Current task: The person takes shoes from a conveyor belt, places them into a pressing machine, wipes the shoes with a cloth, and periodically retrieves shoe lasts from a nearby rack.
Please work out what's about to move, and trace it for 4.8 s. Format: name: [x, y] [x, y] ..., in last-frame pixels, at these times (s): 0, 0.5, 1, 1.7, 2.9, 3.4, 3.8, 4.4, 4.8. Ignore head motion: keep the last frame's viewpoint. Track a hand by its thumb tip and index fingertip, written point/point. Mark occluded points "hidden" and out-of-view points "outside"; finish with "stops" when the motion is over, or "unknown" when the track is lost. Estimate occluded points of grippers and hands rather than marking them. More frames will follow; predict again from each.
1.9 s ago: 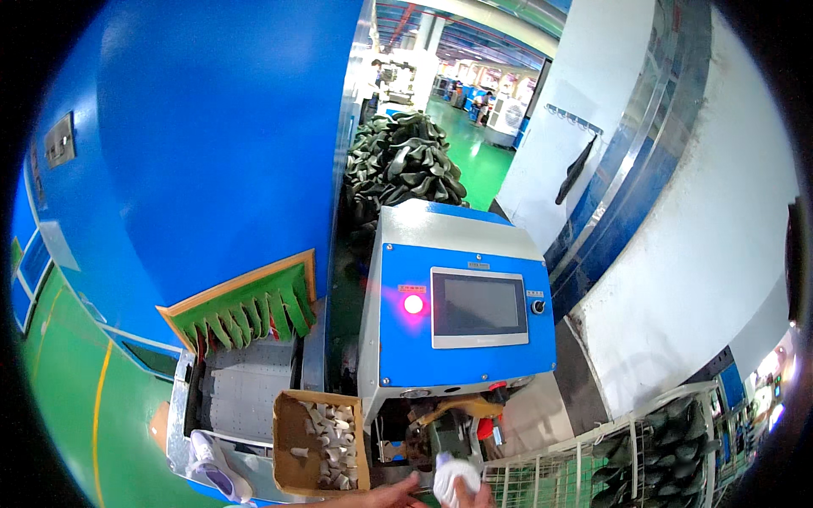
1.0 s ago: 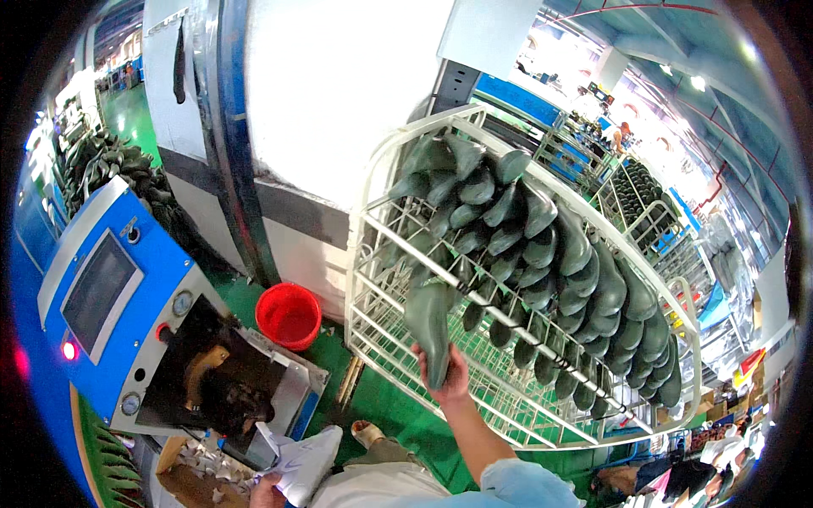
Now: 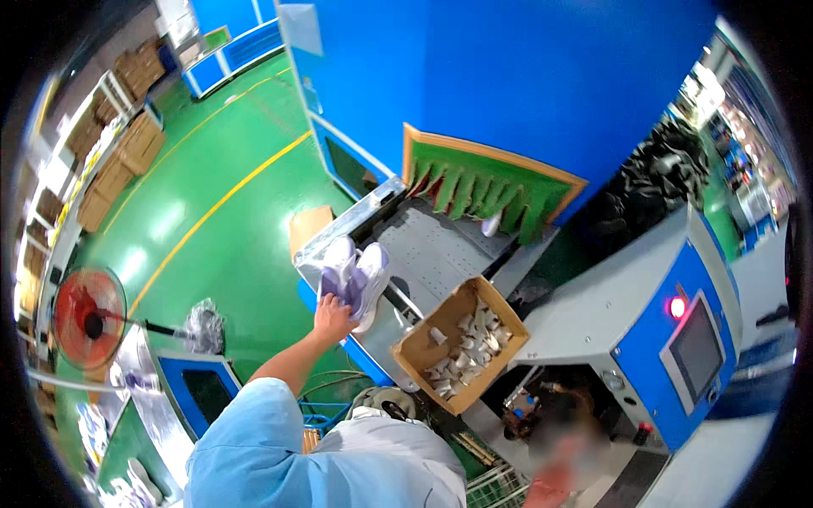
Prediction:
white and lavender sneaker: [337, 269] [230, 387] [139, 464] hidden hidden hidden hidden hidden hidden
white and lavender sneaker: [367, 284] [250, 392] [138, 479] hidden hidden hidden hidden hidden hidden
white and lavender sneaker: [490, 225] [490, 225] [490, 225] [472, 234] [513, 449] [502, 489] [535, 477] [545, 433] [552, 426]
small gray plastic insert: hidden hidden hidden hidden hidden hidden [496, 467] [497, 428] [454, 387]
left hand: [355, 324]/[348, 313] [251, 416]/[243, 409] [228, 405]/[227, 406] [480, 249]/[457, 233] [489, 427]/[473, 430] [492, 450]/[484, 445] [493, 468]/[496, 457] [503, 429]/[488, 436] [465, 392]/[458, 400]
right hand: [572, 470]/[571, 459] [534, 407]/[534, 396] [501, 393]/[507, 383] [579, 389]/[616, 388] [519, 455]/[556, 422] [509, 498]/[525, 459] [543, 482]/[565, 459] [544, 419]/[586, 415] [543, 421]/[591, 416]

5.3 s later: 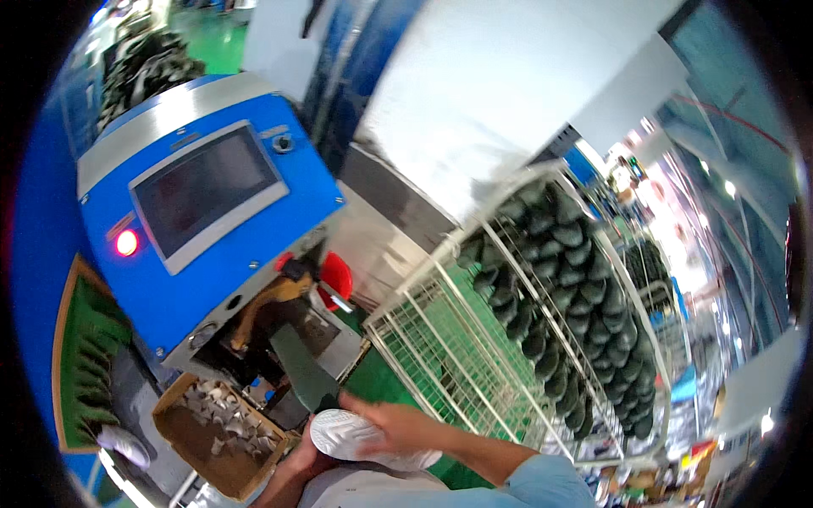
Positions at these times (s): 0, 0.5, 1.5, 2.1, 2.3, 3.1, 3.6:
white and lavender sneaker: [362, 439] [337, 424] outside outside stops
white and lavender sneaker: [124, 444] [124, 444] [124, 444] [122, 439] [149, 432] [325, 426] [368, 414]
dark green shoe last: [302, 368] [423, 354] hidden hidden hidden hidden hidden
dark green shoe last: hidden hidden hidden [111, 426] [133, 431] [280, 436] [326, 428]
left hand: [312, 414]/[345, 420] [307, 426]/[322, 421] outside [124, 424]/[119, 437] [143, 435]/[145, 435] [315, 458]/[309, 451] [303, 416]/[321, 409]
right hand: [357, 443]/[349, 389] [448, 378]/[429, 366] [334, 337]/[327, 322] [232, 337]/[232, 304] [228, 347]/[221, 315] [309, 407]/[302, 417] [364, 404]/[334, 364]

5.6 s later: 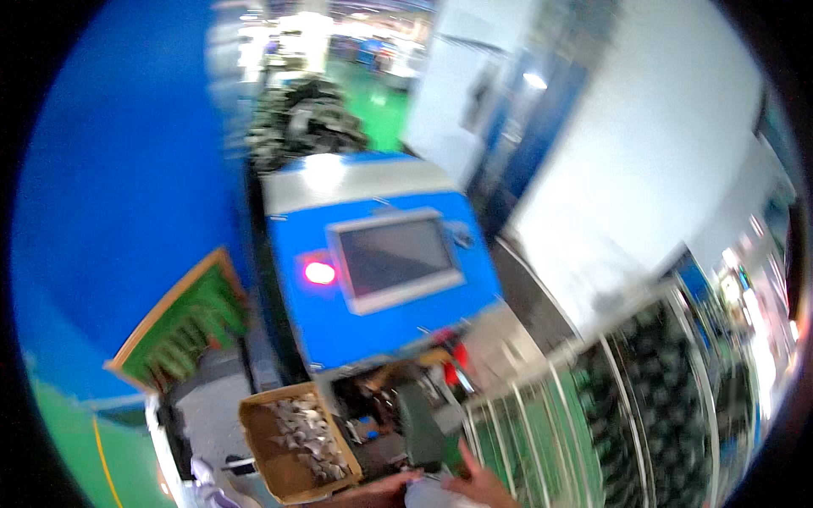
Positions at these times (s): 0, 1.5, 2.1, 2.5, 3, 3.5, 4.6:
white and lavender sneaker: [216, 489] [216, 489] [209, 486] outside hidden hidden hidden
white and lavender sneaker: [438, 495] [247, 486] [235, 479] outside hidden hidden hidden
white and lavender sneaker: hidden [215, 363] [215, 363] [215, 363] [215, 363] [215, 363] [265, 455]
left hand: [419, 471]/[427, 479] outside [262, 503]/[253, 505] outside unknown
right hand: [439, 478]/[441, 457] [592, 422]/[589, 425] [432, 397]/[429, 393] [403, 445]/[394, 432] [362, 481]/[349, 470] [350, 364]/[354, 332] [329, 450]/[334, 387]

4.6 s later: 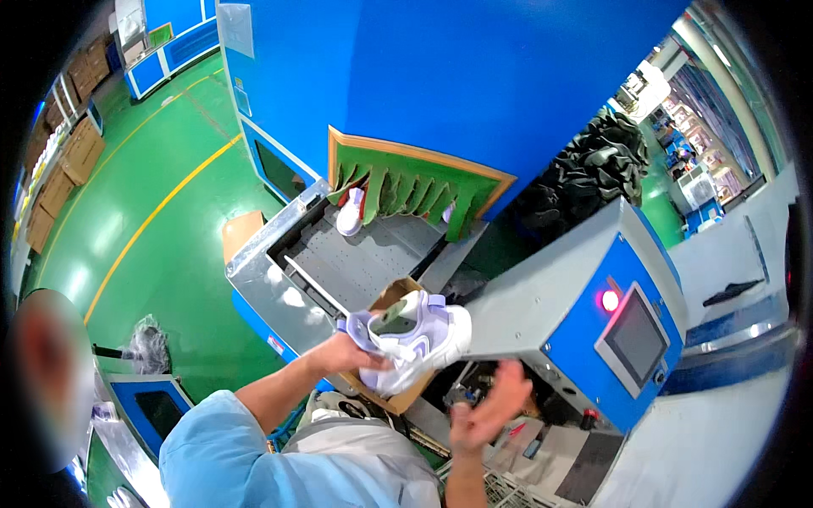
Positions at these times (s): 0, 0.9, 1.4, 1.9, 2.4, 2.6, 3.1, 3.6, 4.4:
white and lavender sneaker: [409, 343] [470, 476] [475, 471] [494, 427] [508, 409] [494, 434] [411, 464] [434, 475] [445, 502]
dark green shoe last: [399, 317] [461, 445] [470, 444] hidden hidden hidden [468, 416] [436, 492] [394, 491]
small gray plastic insert: hidden [442, 433] [436, 453] [417, 423] hidden hidden hidden hidden hidden
left hand: [388, 369]/[398, 324] [432, 418]/[434, 432] [433, 461]/[424, 446] [418, 422]/[410, 422] [387, 367]/[384, 361] [432, 394]/[419, 403] [413, 444]/[407, 446] [418, 463]/[412, 445] [429, 498]/[421, 479]
right hand: [467, 400]/[528, 373] [476, 481]/[483, 451] [480, 470]/[506, 452] [479, 414]/[524, 403] [480, 405]/[526, 399] [458, 431]/[502, 426] [464, 425]/[474, 426] outside/[429, 495] [397, 489]/[389, 488]

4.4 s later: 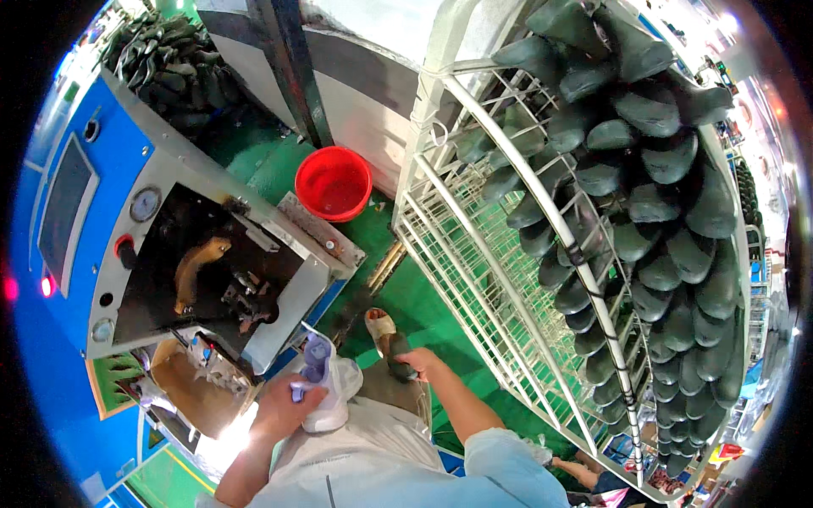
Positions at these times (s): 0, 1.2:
white and lavender sneaker: [325, 384] [321, 433]
left hand: [324, 395]/[307, 392] [289, 460]/[291, 458]
right hand: [393, 356]/[397, 359] [422, 208]/[432, 203]

